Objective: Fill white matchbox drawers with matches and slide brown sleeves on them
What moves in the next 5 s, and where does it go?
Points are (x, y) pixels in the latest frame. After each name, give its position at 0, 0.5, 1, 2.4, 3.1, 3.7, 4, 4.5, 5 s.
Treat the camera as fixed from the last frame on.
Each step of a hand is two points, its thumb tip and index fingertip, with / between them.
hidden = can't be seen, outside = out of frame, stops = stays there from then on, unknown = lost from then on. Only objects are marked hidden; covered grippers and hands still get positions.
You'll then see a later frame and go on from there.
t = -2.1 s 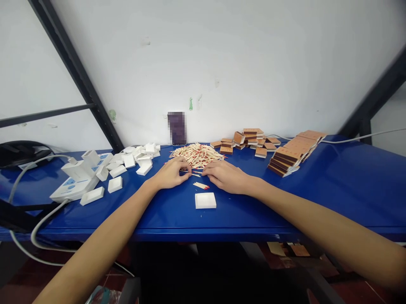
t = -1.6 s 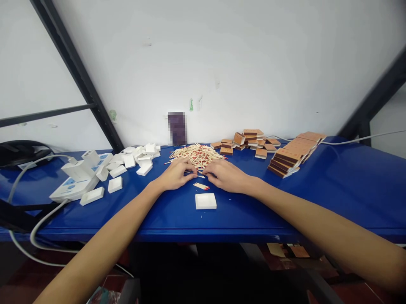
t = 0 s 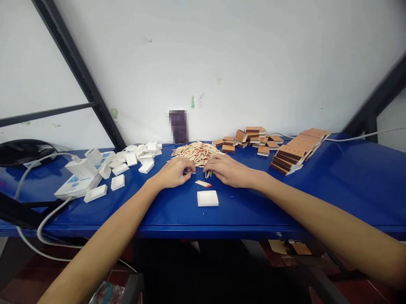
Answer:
small bunch of red-tipped matches: (203, 183) (203, 183) (203, 183) (203, 180) (203, 180) (201, 176) stops
left hand: (190, 173)/(195, 174) (191, 172)/(197, 175) (190, 173)/(194, 173) (207, 181)/(205, 180) (207, 182)/(204, 180) (204, 177)/(203, 178) (203, 176)/(201, 177) stops
right hand: (213, 172)/(204, 174) (208, 175)/(204, 176) (210, 176)/(207, 177) (215, 178)/(211, 179) (212, 179)/(207, 179) (207, 177)/(203, 178) stops

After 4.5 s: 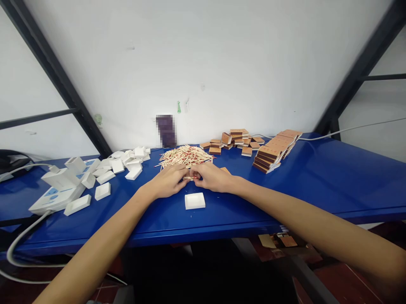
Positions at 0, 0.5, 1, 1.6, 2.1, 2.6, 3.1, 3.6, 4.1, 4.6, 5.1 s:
white matchbox drawer: (195, 201) (195, 201) (195, 201) (195, 199) (195, 188) (195, 188) (197, 192) (197, 197) (197, 197) (197, 197) (196, 200)
small bunch of red-tipped matches: (190, 178) (191, 177) (194, 191) (195, 198) (195, 188) (195, 188) (197, 192) (197, 197) (197, 197) (197, 197) (196, 200)
left hand: (190, 179)/(188, 180) (189, 180)/(188, 180) (193, 193)/(187, 196) (191, 203)/(192, 201) (196, 179)/(189, 180) (193, 176)/(190, 178) (194, 183)/(201, 188) (191, 170)/(196, 173) (180, 171)/(184, 172) (185, 175)/(192, 174) (185, 175)/(189, 175)
right hand: (197, 180)/(193, 182) (196, 181)/(194, 180) (201, 194)/(199, 193) (198, 201)/(197, 201) (218, 177)/(210, 170) (225, 179)/(215, 171) (206, 166)/(204, 166) (203, 170)/(205, 171) (198, 176)/(198, 179) (205, 182)/(194, 185) (206, 206)/(188, 195)

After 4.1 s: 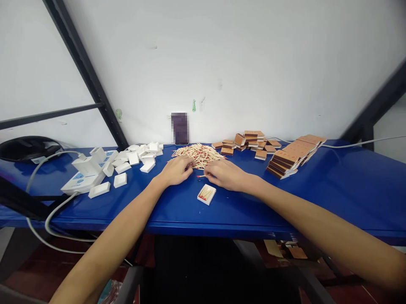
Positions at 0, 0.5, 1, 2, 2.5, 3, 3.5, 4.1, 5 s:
left hand: (190, 168)/(194, 169) (195, 172)/(201, 172) (195, 172)/(199, 173) (190, 173)/(200, 171) (181, 168)/(184, 168) (175, 162)/(180, 162) (175, 165)/(181, 168) (177, 168)/(176, 171) (183, 179)/(185, 179)
right hand: (208, 174)/(208, 177) (215, 180)/(204, 182) (214, 204)/(198, 191) (208, 179)/(202, 178) (211, 175)/(203, 171) (211, 174)/(204, 173) (209, 178)/(202, 177) (204, 178)/(203, 180) (206, 179)/(203, 181)

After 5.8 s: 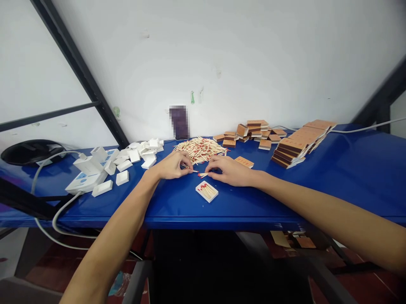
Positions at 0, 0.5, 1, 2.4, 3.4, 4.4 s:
left hand: (192, 171)/(193, 172) (198, 168)/(196, 171) (203, 165)/(200, 167) (205, 161)/(205, 162) (199, 155)/(199, 157) (192, 159)/(201, 159)
right hand: (208, 174)/(206, 176) (208, 174)/(207, 175) (204, 165)/(206, 169) (203, 161)/(203, 159) (211, 156)/(208, 157) (207, 164)/(199, 163)

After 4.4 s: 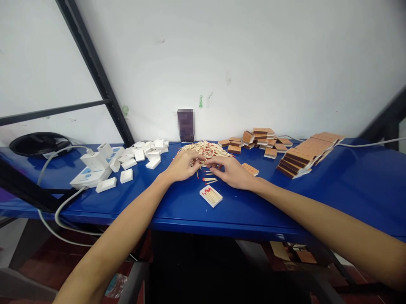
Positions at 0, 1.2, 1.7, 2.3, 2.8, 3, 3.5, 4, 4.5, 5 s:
left hand: (197, 162)/(206, 163) (198, 164)/(205, 169) (197, 165)/(204, 168) (199, 162)/(204, 160) (203, 164)/(207, 160) (204, 166)/(206, 167) (200, 166)/(207, 167) (197, 174)/(201, 176) (208, 168)/(207, 165) (197, 168)/(196, 170)
right hand: (212, 168)/(204, 166) (212, 182)/(211, 183) (211, 178)/(211, 181) (212, 176)/(209, 178) (211, 178)/(206, 178) (213, 177)/(206, 178) (215, 172)/(210, 172) (218, 171)/(208, 174) (211, 167)/(211, 170) (214, 172)/(212, 178)

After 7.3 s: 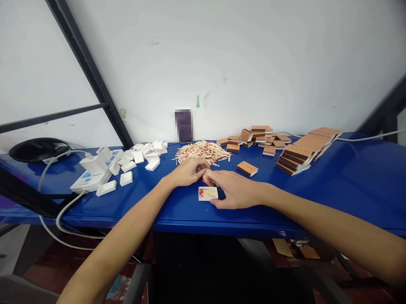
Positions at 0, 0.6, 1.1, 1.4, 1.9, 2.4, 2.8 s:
left hand: (205, 172)/(210, 173) (206, 173)/(203, 176) (211, 179)/(207, 177) (210, 179)/(206, 178) (208, 177)/(206, 177) stops
right hand: (212, 202)/(212, 190) (213, 182)/(209, 176) (210, 177)/(208, 179) (212, 177)/(209, 179) stops

